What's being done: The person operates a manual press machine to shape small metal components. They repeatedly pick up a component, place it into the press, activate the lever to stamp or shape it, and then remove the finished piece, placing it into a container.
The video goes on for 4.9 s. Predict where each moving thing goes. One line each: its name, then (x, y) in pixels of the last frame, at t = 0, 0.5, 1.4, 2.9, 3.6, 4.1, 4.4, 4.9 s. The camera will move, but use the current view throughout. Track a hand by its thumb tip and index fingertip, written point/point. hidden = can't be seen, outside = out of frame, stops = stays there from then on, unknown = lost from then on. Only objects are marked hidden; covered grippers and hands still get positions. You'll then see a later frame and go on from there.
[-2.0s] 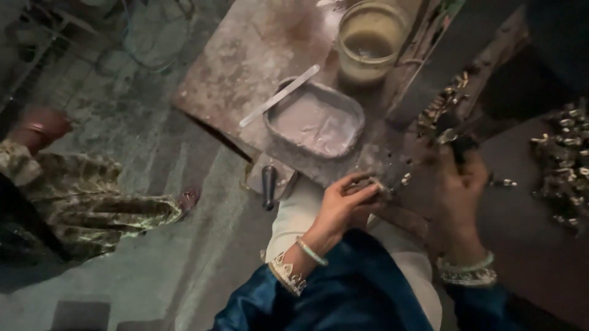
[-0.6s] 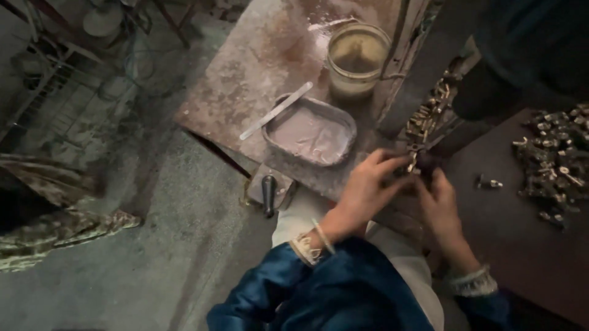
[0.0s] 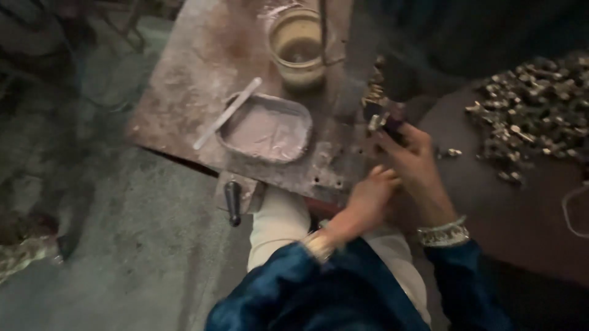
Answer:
dark press handle with metal tip: (387, 126) (381, 126) (379, 127) (394, 132) (394, 131) (395, 125) (400, 129) (417, 143)
small brass valve body: (448, 153) (390, 209) (338, 177) (338, 177) (338, 177) (350, 164) (348, 171) (355, 131)
small metal pin: hidden hidden hidden (299, 163) (335, 188) hidden hidden hidden
left hand: (384, 203)/(399, 185) (395, 197)/(394, 175) (386, 180)/(389, 172) (292, 170)/(293, 164) (334, 195)/(331, 185) (344, 149)/(339, 139) (325, 172)/(320, 154) (355, 156)/(339, 122)
right hand: (379, 134)/(375, 126) (375, 139)/(368, 128) (370, 139)/(366, 127) (384, 144)/(393, 147) (381, 138)/(383, 138) (385, 131)/(386, 137) (390, 141)/(392, 145) (399, 145)/(397, 142)

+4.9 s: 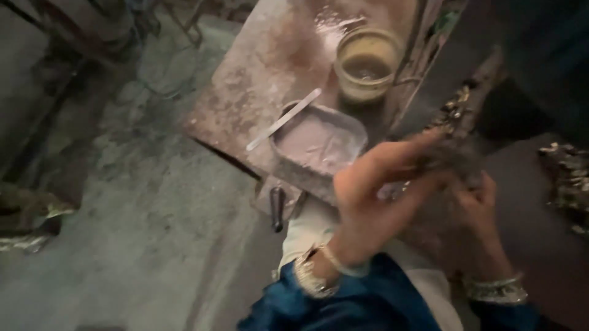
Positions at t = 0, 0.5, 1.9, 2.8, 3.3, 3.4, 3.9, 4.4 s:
dark press handle with metal tip: (470, 175) (446, 179) (440, 163) (415, 146) (436, 151) (435, 149) (444, 150) (443, 152)
small brass valve body: hidden hidden hidden hidden (393, 245) (403, 228) (398, 213) (392, 196)
left hand: (436, 179)/(428, 143) (420, 175)/(416, 145) (430, 166)/(426, 146) (499, 211)/(503, 193) (405, 254)/(405, 246) (406, 232)/(408, 227) (380, 214)/(395, 182) (424, 181)/(423, 181)
right hand: (451, 174)/(448, 170) (438, 176)/(433, 169) (430, 170)/(428, 158) (407, 156)/(411, 141) (429, 161)/(424, 150) (431, 161)/(424, 150) stops

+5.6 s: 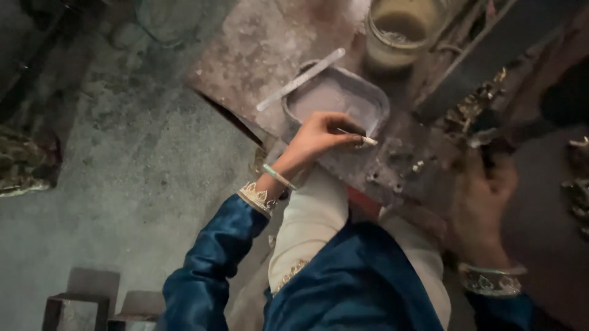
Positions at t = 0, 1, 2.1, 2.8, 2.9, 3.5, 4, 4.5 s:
dark press handle with metal tip: (488, 147) (492, 124) (482, 137) (440, 188) (445, 170) (487, 129) (459, 139) (465, 124)
small brass valve body: (415, 169) (415, 169) (476, 123) (410, 164) (410, 79) hidden hidden hidden
left hand: (358, 142)/(363, 135) (400, 153)/(409, 131) (463, 143)/(460, 90) (403, 161)/(407, 150) (397, 99)/(399, 84) (471, 134)/(471, 96) (455, 224)/(467, 212) (447, 221)/(458, 215)
right hand: (476, 149)/(486, 148) (476, 130)/(482, 127) (466, 149)/(462, 141) (434, 206)/(435, 189) (443, 197)/(440, 177) (472, 131)/(470, 117) (447, 143)/(446, 131) (454, 138)/(447, 126)

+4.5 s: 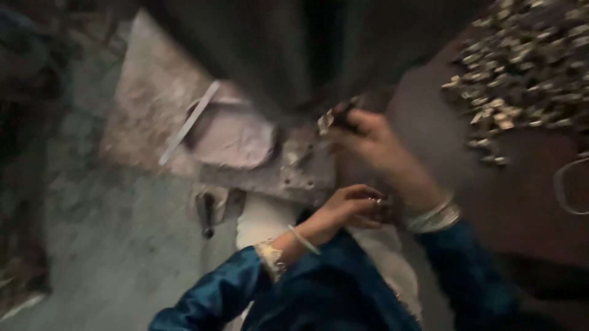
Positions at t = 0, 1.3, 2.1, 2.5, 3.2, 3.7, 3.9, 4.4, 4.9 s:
dark press handle with metal tip: (339, 120) (365, 122) (361, 128) (355, 131) (357, 116) (354, 121) (365, 121) (350, 149) (348, 159)
small brass valve body: (378, 205) (325, 172) (325, 172) (325, 172) (325, 172) (320, 168) (310, 142) (325, 152) (301, 138)
small metal pin: hidden hidden (272, 163) (306, 188) hidden hidden hidden hidden hidden
left hand: (374, 204)/(383, 193) (294, 190)/(301, 175) (263, 167)/(268, 160) (307, 199)/(303, 189) (305, 164)/(306, 150) (296, 182)/(291, 168) (297, 154)/(282, 122) (308, 158)/(306, 144) (300, 143)/(299, 127)
right hand: (335, 135)/(328, 126) (356, 136)/(356, 126) (353, 140)/(353, 134) (351, 137)/(352, 134) (350, 126)/(351, 125) (351, 130)/(349, 126) (358, 130)/(355, 125) (343, 159)/(339, 156) (346, 176)/(347, 160)

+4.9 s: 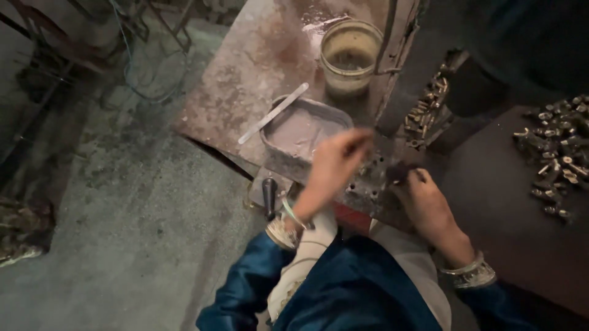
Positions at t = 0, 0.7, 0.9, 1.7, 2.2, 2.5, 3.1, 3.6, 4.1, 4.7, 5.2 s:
dark press handle with metal tip: (401, 174) (417, 139) (403, 147) (407, 136) (425, 135) (430, 141) (430, 153) (429, 149) (426, 138) (423, 136) (421, 141)
small brass valve body: hidden hidden hidden (423, 213) (392, 190) (379, 180) (379, 180) (379, 180) (379, 180) (379, 180) (377, 173)
small metal pin: hidden hidden hidden hidden (427, 187) (388, 179) (314, 165) (327, 169) (364, 193) hidden hidden
left hand: (369, 146)/(371, 131) (378, 192)/(394, 172) (447, 216)/(462, 208) (409, 228)/(416, 202) (368, 191)/(376, 178) (424, 202)/(425, 200) (310, 167)/(316, 160) (321, 171)/(324, 165) (370, 203)/(366, 193) (358, 172)/(355, 159) (362, 181)/(359, 163)
right hand: (395, 190)/(400, 175) (412, 152)/(407, 147) (396, 153)/(393, 143) (403, 150)/(393, 139) (417, 146)/(408, 137) (424, 149)/(420, 140) (422, 162)/(437, 156) (421, 158)/(423, 157) (416, 143)/(417, 141) (414, 144)/(415, 142) (411, 147)/(409, 150)

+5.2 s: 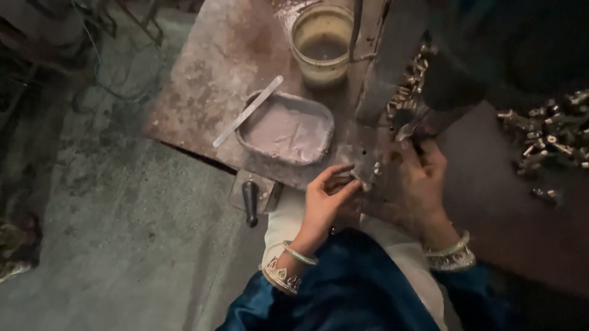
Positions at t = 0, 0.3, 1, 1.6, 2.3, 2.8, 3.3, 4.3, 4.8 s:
dark press handle with metal tip: (415, 138) (427, 151) (395, 167) (421, 141) (401, 136) (406, 128) (419, 128) (428, 156) (427, 150)
small brass valve body: (372, 173) (409, 139) (337, 115) hidden hidden hidden hidden hidden hidden
small brass valve body: hidden hidden hidden hidden (532, 150) (419, 226) (373, 181) stops
small metal pin: hidden hidden hidden hidden hidden hidden (419, 181) (348, 168) (320, 163)
left hand: (357, 181)/(353, 163) (390, 152)/(378, 121) (333, 135)/(334, 126) (400, 151)/(402, 126) (506, 186)/(522, 166) (413, 235)/(425, 217) (364, 199)/(373, 170) (390, 235)/(398, 230) (310, 168)/(312, 166)
right hand: (405, 144)/(404, 148) (414, 153)/(413, 140) (406, 197)/(394, 177) (411, 148)/(408, 136) (389, 146)/(382, 137) (402, 144)/(389, 133) (407, 140)/(398, 130) (413, 162)/(407, 157) (419, 157)/(421, 160)

